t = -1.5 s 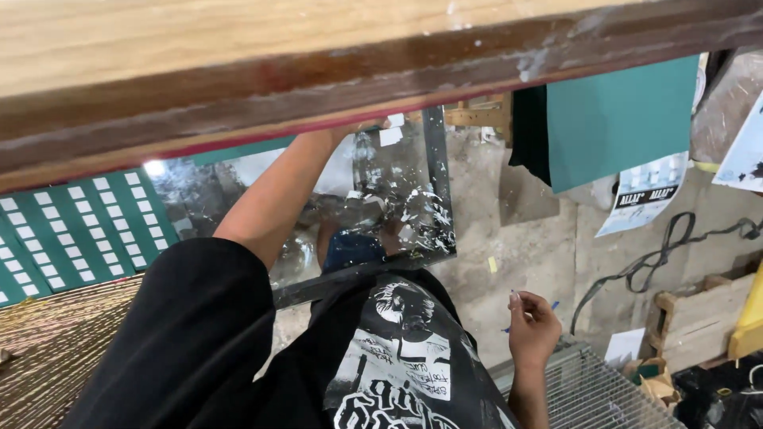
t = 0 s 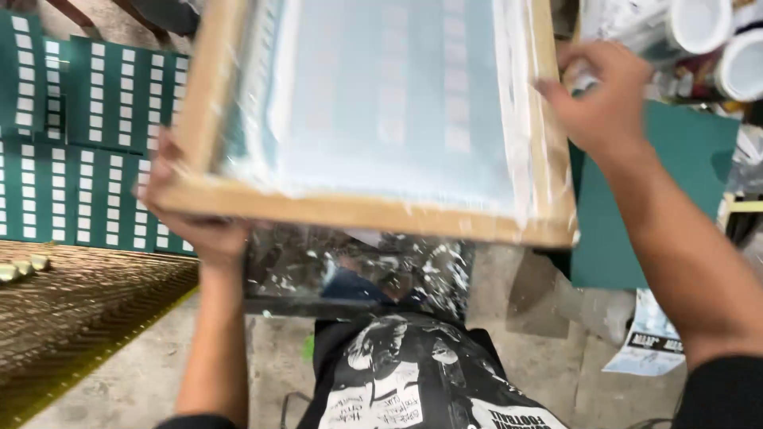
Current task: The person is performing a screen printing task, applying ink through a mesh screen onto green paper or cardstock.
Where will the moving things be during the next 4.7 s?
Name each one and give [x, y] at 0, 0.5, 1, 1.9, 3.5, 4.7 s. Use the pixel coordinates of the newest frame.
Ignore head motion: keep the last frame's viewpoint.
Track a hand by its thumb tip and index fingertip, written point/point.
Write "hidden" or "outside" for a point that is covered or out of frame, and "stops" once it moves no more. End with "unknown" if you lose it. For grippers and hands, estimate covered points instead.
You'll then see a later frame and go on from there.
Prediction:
wooden screen printing frame: [376, 83] [379, 74] [380, 71] [383, 78] [363, 13] outside
ink-covered squeegee: hidden outside outside [364, 181] outside hidden
green sheet: [662, 197] [662, 197] [662, 197] [662, 197] [662, 197] [398, 143]
left hand: [262, 202]/[144, 173] [298, 232]/[253, 203] [292, 228]/[251, 201] [308, 204]/[248, 184] [218, 191]/[83, 129] [292, 147]/[276, 149]
right hand: [547, 81]/[565, 67] outside outside [389, 186]/[387, 159] [761, 105]/[748, 102] [538, 347]/[539, 348]

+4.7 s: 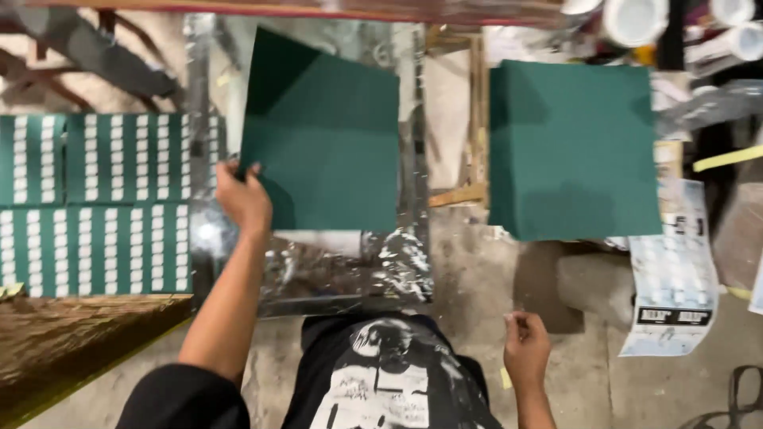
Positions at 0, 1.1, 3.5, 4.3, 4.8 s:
wooden screen printing frame: [358, 10] [358, 10] [310, 79] [320, 89] [325, 85]
ink-covered squeegee: hidden hidden outside [292, 148] [276, 20]
left hand: [254, 163]/[241, 165] [338, 151]/[313, 110] [273, 221]/[230, 209] [291, 202]/[228, 193] [283, 215]/[235, 206]
right hand: [508, 315]/[511, 317] [481, 333]/[489, 336] [354, 2]/outside [344, 177]/[337, 154] [343, 53]/[337, 28]

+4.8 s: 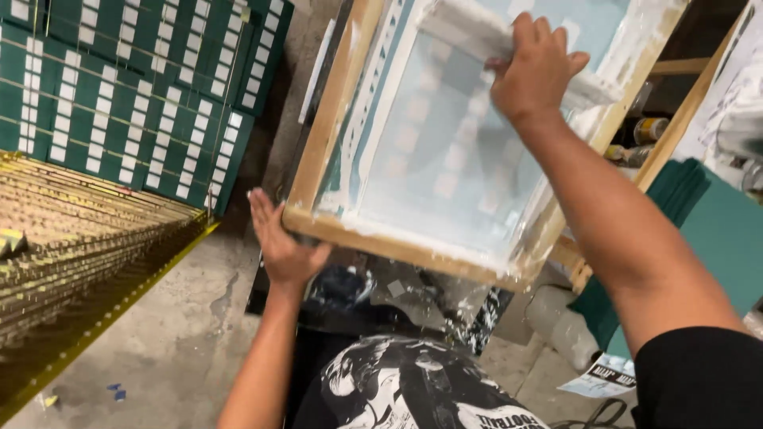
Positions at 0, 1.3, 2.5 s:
wooden screen printing frame: [465, 107] outside [493, 1]
green sheet: [721, 244] [721, 244] [548, 253]
left hand: [329, 230]/[277, 202] [266, 168]/[289, 30] [442, 201]/[440, 193]
right hand: [496, 63]/[514, 33] [706, 391]/[705, 393] [530, 377]/[533, 376]

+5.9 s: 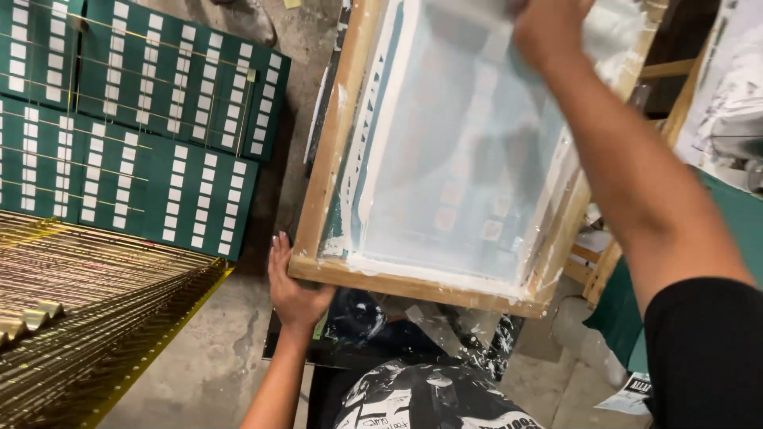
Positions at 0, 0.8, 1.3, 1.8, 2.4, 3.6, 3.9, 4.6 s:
wooden screen printing frame: [459, 131] [469, 191] [458, 166] [460, 119] [588, 269] [585, 281] stops
ink-covered squeegee: hidden [455, 244] [503, 107] [525, 40] outside hidden hidden hidden
green sheet: [730, 238] [730, 238] [730, 238] [730, 238] [730, 238] [601, 263] [406, 211] hidden
left hand: [337, 268]/[293, 243] [347, 252]/[267, 226] [337, 263]/[286, 246] [336, 268]/[287, 250] [332, 344]/[218, 311] [503, 235]/[493, 235] [310, 175]/[300, 175] [425, 184]/[420, 131]

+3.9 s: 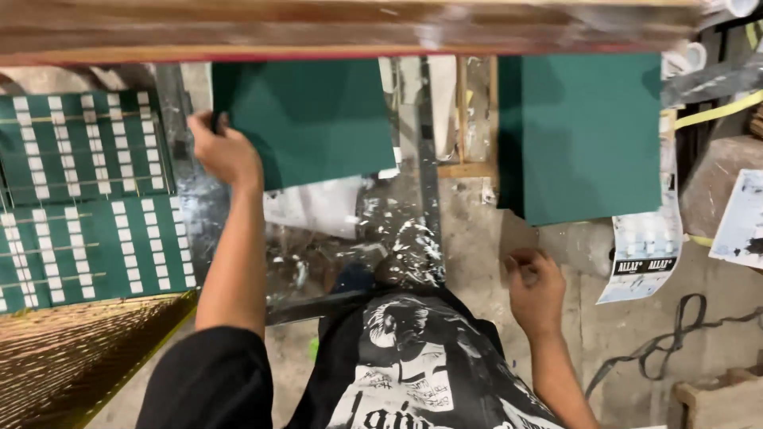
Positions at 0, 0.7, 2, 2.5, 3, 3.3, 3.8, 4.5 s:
wooden screen printing frame: [346, 26] [346, 26] [314, 32] [337, 46] [322, 39] [326, 43] [327, 75] [323, 42]
ink-covered squeegee: hidden hidden hidden outside outside [308, 67] [313, 147] outside
left hand: [224, 119]/[216, 121] [340, 117]/[317, 73] [244, 183]/[154, 175] [273, 205]/[225, 187] [267, 199]/[217, 183] [268, 196]/[217, 178] [285, 190]/[210, 176] [271, 203]/[222, 194]
right hand: [511, 263]/[515, 258] [510, 273]/[518, 271] outside outside outside [356, 102]/[349, 91] [346, 162]/[344, 137] outside

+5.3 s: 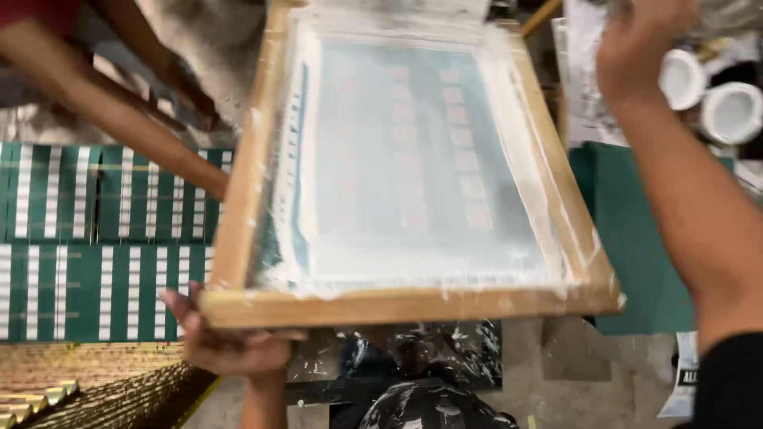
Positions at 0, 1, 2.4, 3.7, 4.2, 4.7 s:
wooden screen printing frame: [405, 161] hidden [398, 176] [388, 127] [397, 121] [390, 125]
ink-covered squeegee: [399, 14] hidden hidden hidden hidden [437, 10]
green sheet: [656, 244] [649, 221] hidden hidden hidden hidden
left hand: [300, 330]/[199, 312] [478, 191]/[468, 188] [416, 207]/[412, 175] [301, 264]/[211, 247] [322, 263]/[272, 243] [315, 261]/[269, 243]

